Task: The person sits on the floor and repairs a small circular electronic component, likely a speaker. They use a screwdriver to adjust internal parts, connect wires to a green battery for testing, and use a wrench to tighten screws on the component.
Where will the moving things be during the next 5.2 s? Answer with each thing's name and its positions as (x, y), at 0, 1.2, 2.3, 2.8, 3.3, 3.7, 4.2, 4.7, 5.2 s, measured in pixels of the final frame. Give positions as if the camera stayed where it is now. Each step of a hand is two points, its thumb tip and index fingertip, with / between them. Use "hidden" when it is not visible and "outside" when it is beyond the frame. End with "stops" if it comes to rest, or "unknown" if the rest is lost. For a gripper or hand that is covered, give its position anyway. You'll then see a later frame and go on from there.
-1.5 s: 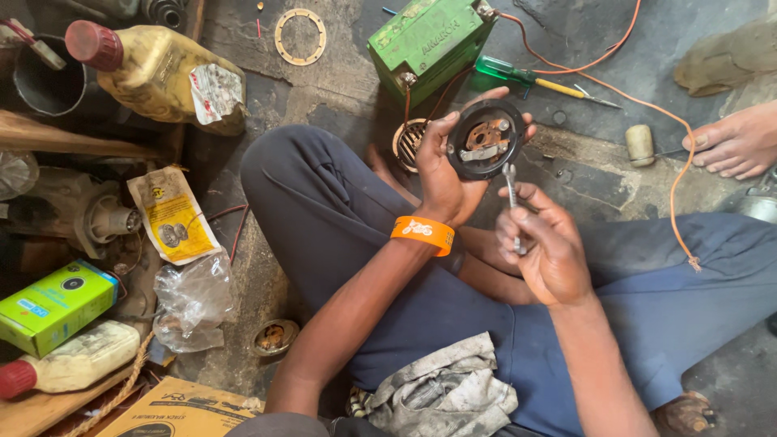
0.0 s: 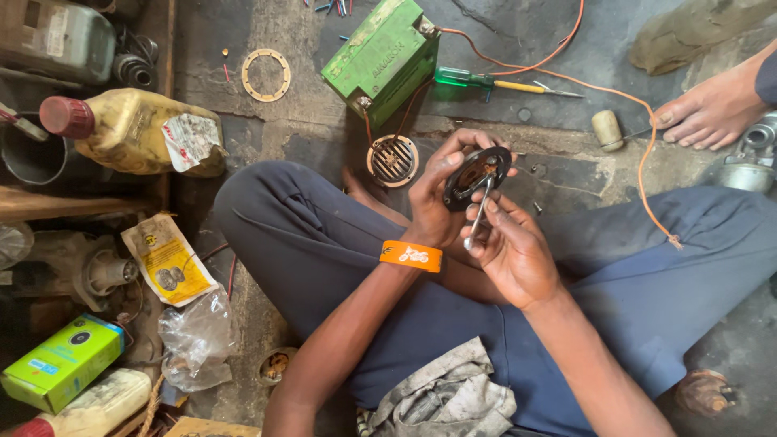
round black horn housing: (477, 177) (475, 182) (468, 160) (482, 168) (486, 172) (494, 175) (489, 178) stops
small silver wrench: (480, 212) (477, 214) (486, 211) (490, 206) (498, 211) (497, 206) (482, 210) (481, 207) (474, 207)
left hand: (453, 156)/(488, 149) (465, 162)/(488, 160) (443, 125)/(472, 125) (469, 142)/(494, 139) (477, 146)/(501, 144) (486, 154)/(505, 148) (483, 156)/(500, 153) (483, 155)/(498, 154) (475, 149)/(495, 151)
right hand: (495, 209)/(479, 200) (491, 210)/(476, 205) (495, 196)/(481, 196) (504, 199)/(486, 201) (512, 199)/(496, 200) (516, 194)/(498, 195) (497, 200)/(485, 203) (490, 206)/(479, 202) (480, 209)/(474, 201)

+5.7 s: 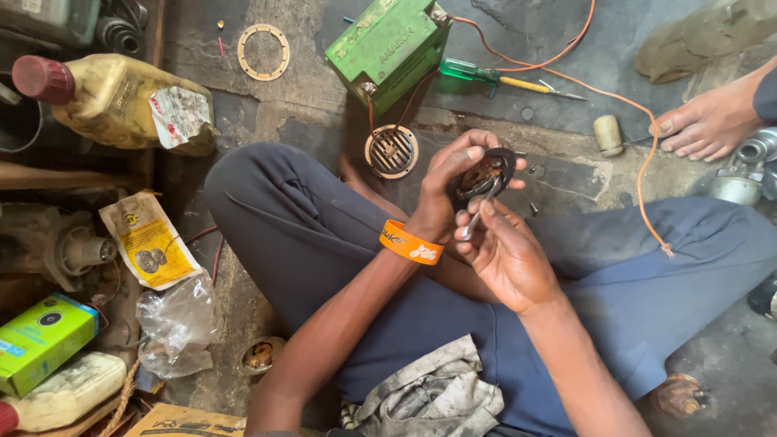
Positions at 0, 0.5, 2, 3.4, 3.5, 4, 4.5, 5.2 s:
left hand: (474, 149)/(498, 151) (475, 151)/(501, 153) (486, 154)/(502, 162) (484, 160)/(491, 158) (483, 159)/(490, 155) (483, 156)/(494, 155) (489, 159)/(496, 163) (477, 159)/(490, 162)
right hand: (492, 208)/(474, 210) (494, 208)/(477, 211) (481, 214)/(466, 211) (484, 214)/(477, 208) (481, 213)/(475, 208) (477, 213)/(469, 211) (474, 218)/(465, 219) (464, 226)/(447, 236)

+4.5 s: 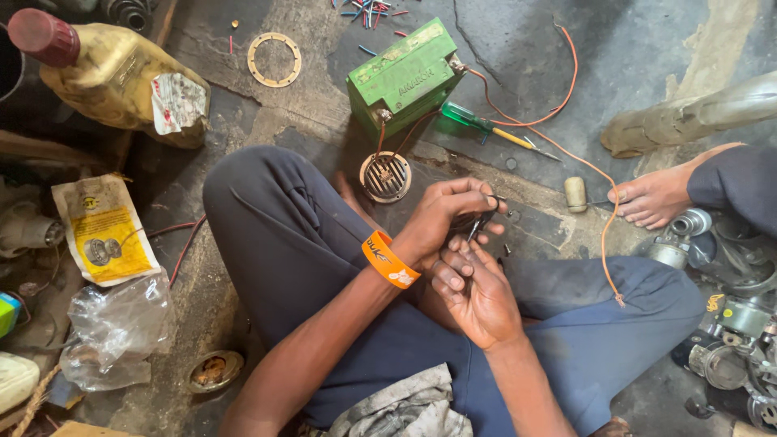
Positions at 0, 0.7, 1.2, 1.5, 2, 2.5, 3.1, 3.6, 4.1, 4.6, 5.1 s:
round black horn housing: (474, 218) (470, 217) (474, 215) (469, 211) (487, 218) (495, 223) (496, 225) (482, 226) (472, 221) (466, 204) (390, 137)
small silver wrench: (467, 240) (463, 248) (467, 255) (473, 258) (484, 248) (486, 244) (473, 244) (473, 243) (466, 252) (496, 254) (480, 209)
left hand: (488, 195)/(491, 200) (478, 194)/(487, 199) (485, 189)/(491, 195) (470, 179)/(483, 182) (486, 196)/(500, 193) (490, 208)/(503, 206) (490, 215)/(505, 208) (485, 204)/(493, 206) (483, 199)/(491, 199) (462, 175)/(472, 176) (409, 148)/(387, 98)
right hand: (466, 248)/(458, 248) (457, 254)/(440, 262) (472, 249)/(449, 253) (478, 253)/(458, 259) (492, 243)/(472, 243) (499, 242)/(484, 238) (488, 241)/(472, 242) (475, 245)/(460, 244) (461, 253)/(445, 259) (496, 249)/(475, 248) (515, 226)/(505, 211)

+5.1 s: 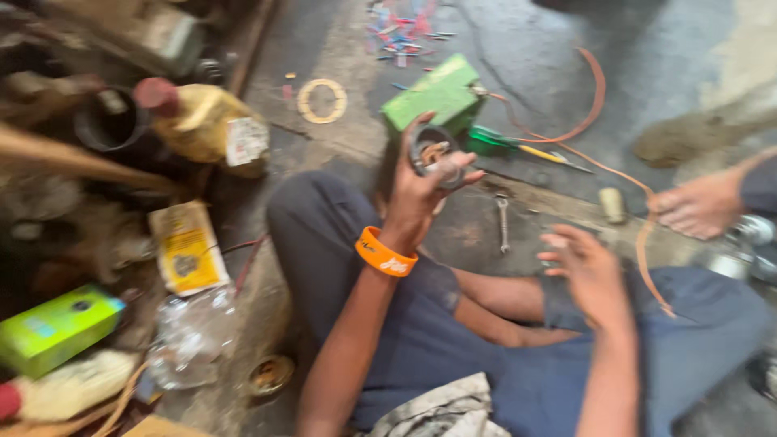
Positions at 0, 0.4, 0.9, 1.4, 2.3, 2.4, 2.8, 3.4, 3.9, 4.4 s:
round black horn housing: (435, 154) (438, 138) (395, 105) (395, 114) (406, 117) stops
long orange wire with bare tip: (617, 172) (617, 172) (572, 153) (582, 190) (567, 176) stops
left hand: (451, 163)/(434, 121) (469, 168)/(437, 101) (424, 143)/(392, 70) (413, 152)/(394, 87) (405, 144)/(412, 82) (407, 144)/(412, 81) (405, 148)/(418, 84) stops
right hand: (562, 244)/(553, 230) (680, 269)/(632, 252) (672, 185)/(645, 183) (494, 141)/(489, 114) (474, 141)/(474, 131) (475, 139)/(475, 130) (469, 137)/(466, 126) (461, 133)/(459, 124) stops

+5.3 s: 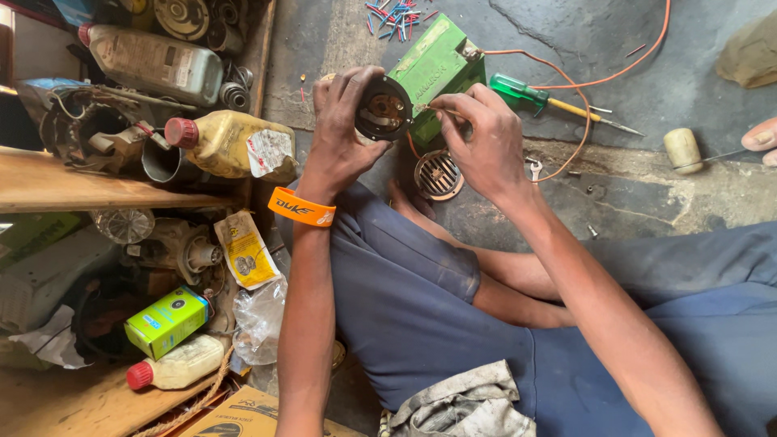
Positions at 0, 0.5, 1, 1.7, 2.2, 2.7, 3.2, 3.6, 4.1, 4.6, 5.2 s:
round black horn housing: (381, 108) (383, 108) (382, 107) (382, 109) (384, 108) (384, 109) (384, 106) (440, 128) (501, 173) (498, 183) (523, 170)
small silver wrench: (535, 177) (535, 177) (535, 177) (535, 177) (535, 177) (535, 177) (535, 177) (535, 177) (557, 188) (580, 199) (526, 210)
long orange wire with bare tip: (588, 126) (587, 126) (590, 122) (589, 122) (594, 120) (595, 126) (622, 123) (636, 118) stops
left hand: (390, 140)/(378, 70) (391, 139)/(379, 71) (389, 138)/(378, 69) (390, 141)/(378, 70) (390, 140)/(379, 69) (392, 139)/(379, 71) (393, 141)/(372, 63) (467, 170)/(422, 86) (491, 145)/(498, 133) (482, 140)/(505, 157) (481, 139)/(518, 144)
right hand: (439, 114)/(437, 105) (438, 113)/(435, 104) (436, 114)/(433, 107) (429, 117)/(430, 111) (432, 118)/(430, 110) (437, 120)/(432, 112) (479, 189)/(477, 172) (529, 203)/(538, 199) (534, 203)/(554, 200) (582, 205)/(573, 195) (535, 216)/(525, 226)

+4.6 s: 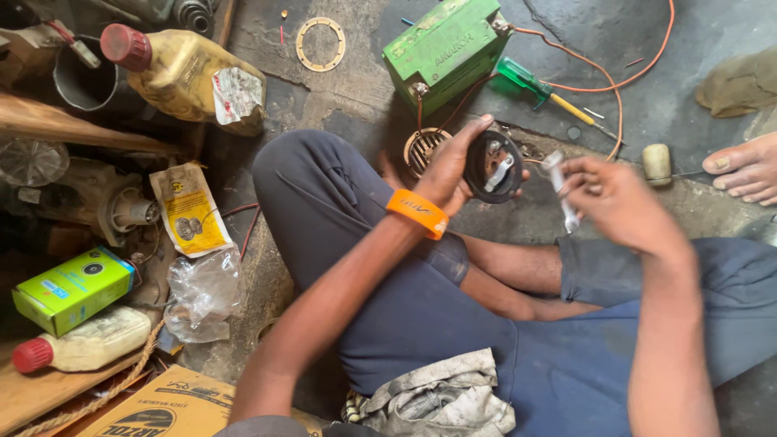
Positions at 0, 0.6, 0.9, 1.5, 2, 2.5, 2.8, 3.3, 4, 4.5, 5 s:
round black horn housing: (494, 166) (515, 156) (510, 160) (509, 166) (504, 168) (514, 169) (518, 170) (529, 166) (514, 173) (520, 167) (535, 171)
small silver wrench: (562, 192) (524, 196) (521, 200) (519, 188) (504, 189) (508, 193) (508, 194) (511, 196) (488, 209) (505, 202) (509, 200)
left hand: (486, 120)/(504, 141) (481, 119)/(512, 130) (483, 128)/(502, 133) (486, 147)/(524, 135) (483, 134)/(513, 135) (504, 139)/(524, 142) (509, 143)/(526, 145) (518, 151)/(533, 148) (503, 141)/(520, 147) (510, 146)/(527, 146) (523, 157)/(537, 154)
right hand: (561, 197)/(552, 186) (529, 203)/(513, 212) (527, 202)/(510, 206) (527, 186)/(513, 190) (512, 191)/(499, 191) (517, 193)/(504, 193) (518, 194)/(504, 196) (527, 192)/(507, 193) (491, 210)/(483, 215) (512, 199)/(500, 205) (520, 195)/(505, 199)

